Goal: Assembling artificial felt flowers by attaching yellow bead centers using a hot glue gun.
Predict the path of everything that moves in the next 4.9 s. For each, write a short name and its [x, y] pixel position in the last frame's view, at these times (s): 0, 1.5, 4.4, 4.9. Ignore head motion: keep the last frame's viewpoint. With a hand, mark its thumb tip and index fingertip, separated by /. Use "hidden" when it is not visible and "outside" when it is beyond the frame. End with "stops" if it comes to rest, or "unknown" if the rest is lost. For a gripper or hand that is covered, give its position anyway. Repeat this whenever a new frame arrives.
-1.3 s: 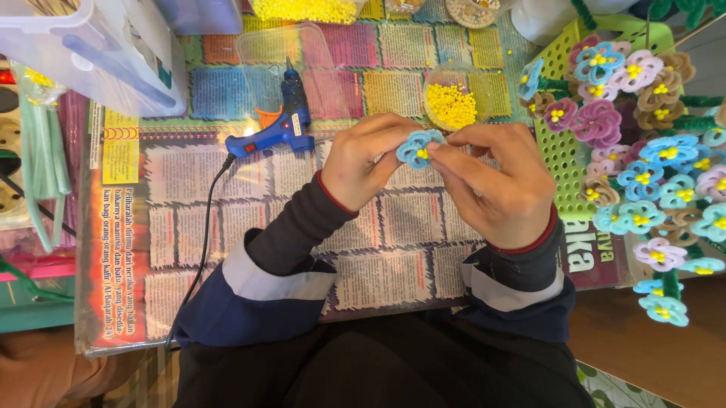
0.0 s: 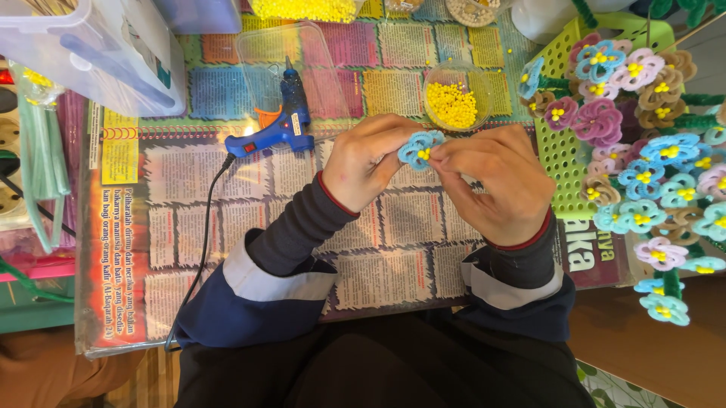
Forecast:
blue flower with yellow center: [421, 151] [422, 154] outside outside
left hand: [407, 153]/[426, 134] [400, 156]/[428, 135] [438, 183]/[445, 178] [437, 187]/[445, 182]
right hand: [429, 158]/[448, 160] [440, 154]/[462, 156] outside [545, 173]/[559, 137]

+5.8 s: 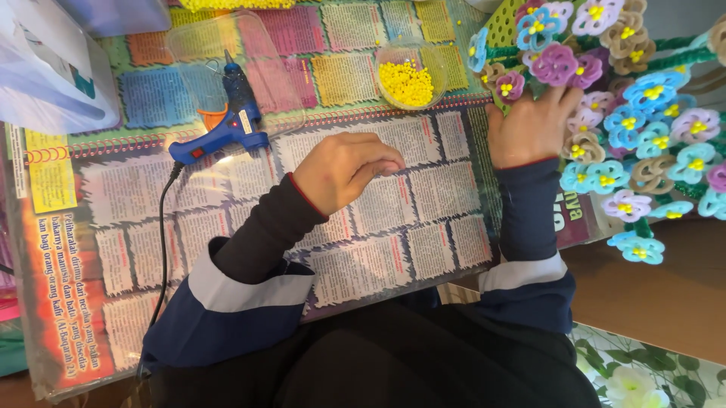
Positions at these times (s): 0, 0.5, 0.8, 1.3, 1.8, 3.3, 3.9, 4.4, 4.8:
blue hot glue gun: [235, 121] [235, 121] [235, 121] [235, 121] [235, 121] [229, 99] [223, 93] [248, 112] [248, 110]
mint green flower: hidden hidden [545, 104] [561, 71] [607, 154] [349, 99] [379, 24] [339, 52] [335, 60]
left hand: [392, 169]/[397, 164] [392, 171]/[398, 165] [390, 170]/[395, 165] [395, 174]/[399, 167] [393, 174]/[398, 168] [220, 131]/[201, 86] [242, 130]/[240, 104] [272, 138]/[248, 130] [267, 131]/[244, 131]
right hand: [489, 112]/[520, 101] [488, 114]/[511, 97] [497, 132]/[520, 104] [541, 96]/[540, 101] [608, 139]/[664, 141] [343, 95]/[337, 73] [378, 26]/[366, 3] [347, 53]/[336, 32] [342, 60]/[332, 43]

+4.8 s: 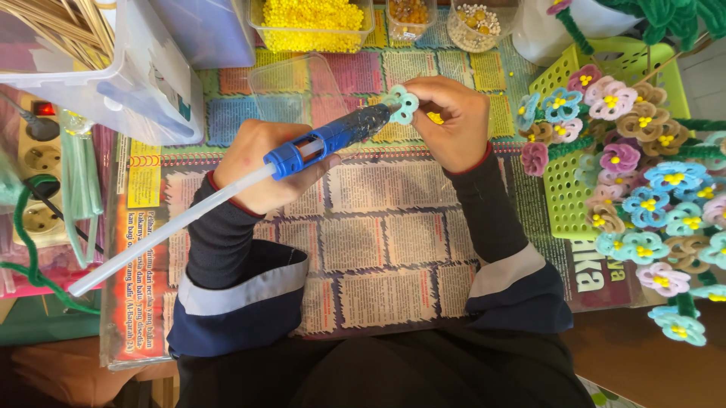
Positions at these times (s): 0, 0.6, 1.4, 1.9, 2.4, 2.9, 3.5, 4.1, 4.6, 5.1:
left hand: [332, 163]/[313, 160] [322, 165]/[312, 160] [323, 163]/[304, 161] [321, 160]/[298, 161] [317, 164]/[296, 164] stops

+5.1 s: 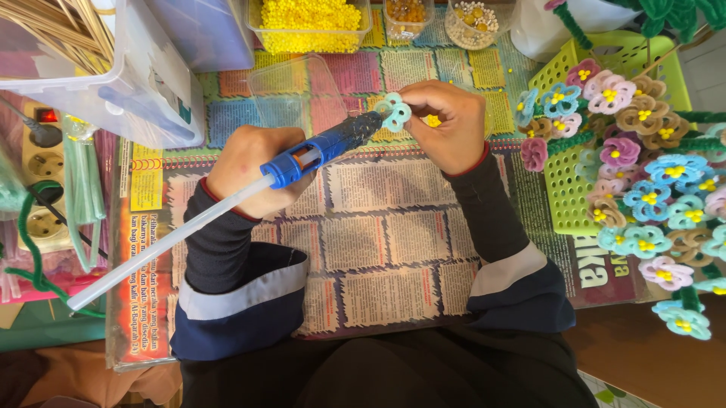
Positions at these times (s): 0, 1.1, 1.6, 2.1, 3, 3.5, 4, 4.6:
blue hot glue gun: [314, 151] [283, 183] [272, 176] [246, 134] [277, 144] stops
mint green flower: [392, 112] [392, 117] [390, 133] [426, 87] [414, 122] [364, 125] stops
left hand: [313, 163]/[293, 166] [282, 195]/[267, 183] [277, 184]/[257, 176] [267, 157]/[231, 152] [363, 149]/[357, 101] [363, 130]/[371, 109] stops
right hand: [397, 110]/[395, 101] [397, 120]/[389, 105] [384, 129]/[397, 118] [413, 94]/[424, 84] [401, 122]/[412, 107] [459, 92]/[449, 86] [456, 112]/[446, 107] [461, 107]/[446, 103]

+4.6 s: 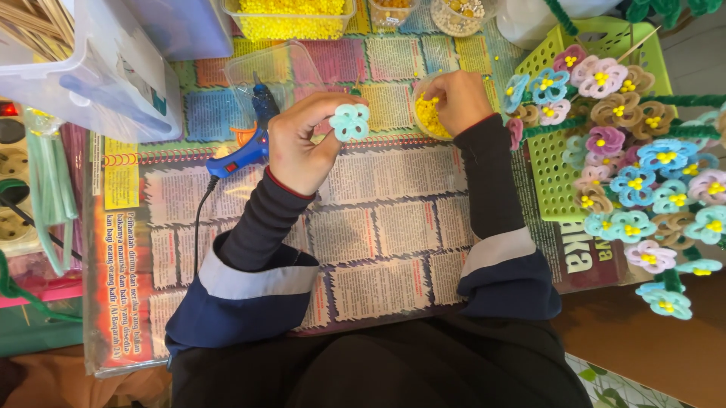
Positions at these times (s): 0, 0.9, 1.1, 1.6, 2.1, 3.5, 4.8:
mint green flower: [349, 122] [356, 128] [358, 130] [372, 144] [373, 148] [359, 131] [361, 132]
small yellow bead: hidden hidden hidden [406, 135] [382, 146] [368, 130] [369, 132]
left hand: [344, 124]/[356, 104] [350, 129]/[362, 113] [351, 129]/[362, 113] [360, 144]/[373, 125] [364, 150]/[376, 132] [356, 130]/[356, 113] [356, 131]/[359, 116]
right hand: [444, 99]/[429, 95] [446, 101]/[433, 95] [444, 91]/[430, 83] [415, 134]/[422, 117] [385, 151]/[398, 133] [446, 111]/[436, 102] [435, 125]/[432, 118]

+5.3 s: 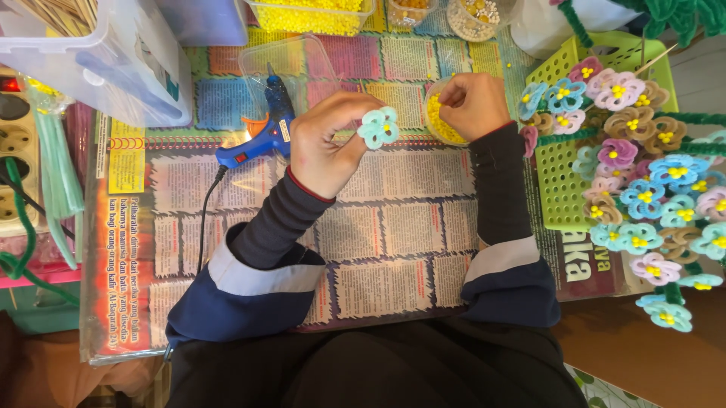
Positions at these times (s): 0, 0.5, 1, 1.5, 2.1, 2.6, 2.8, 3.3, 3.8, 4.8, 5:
right hand: [443, 105]/[445, 101] [456, 111]/[449, 107] [448, 128]/[446, 119] [455, 124]/[447, 116] [451, 116]/[449, 108] [459, 116]/[451, 106] [451, 124]/[444, 115] [453, 112]/[448, 107] [457, 114]/[455, 108] [448, 105]/[455, 101] [453, 107]/[460, 103]

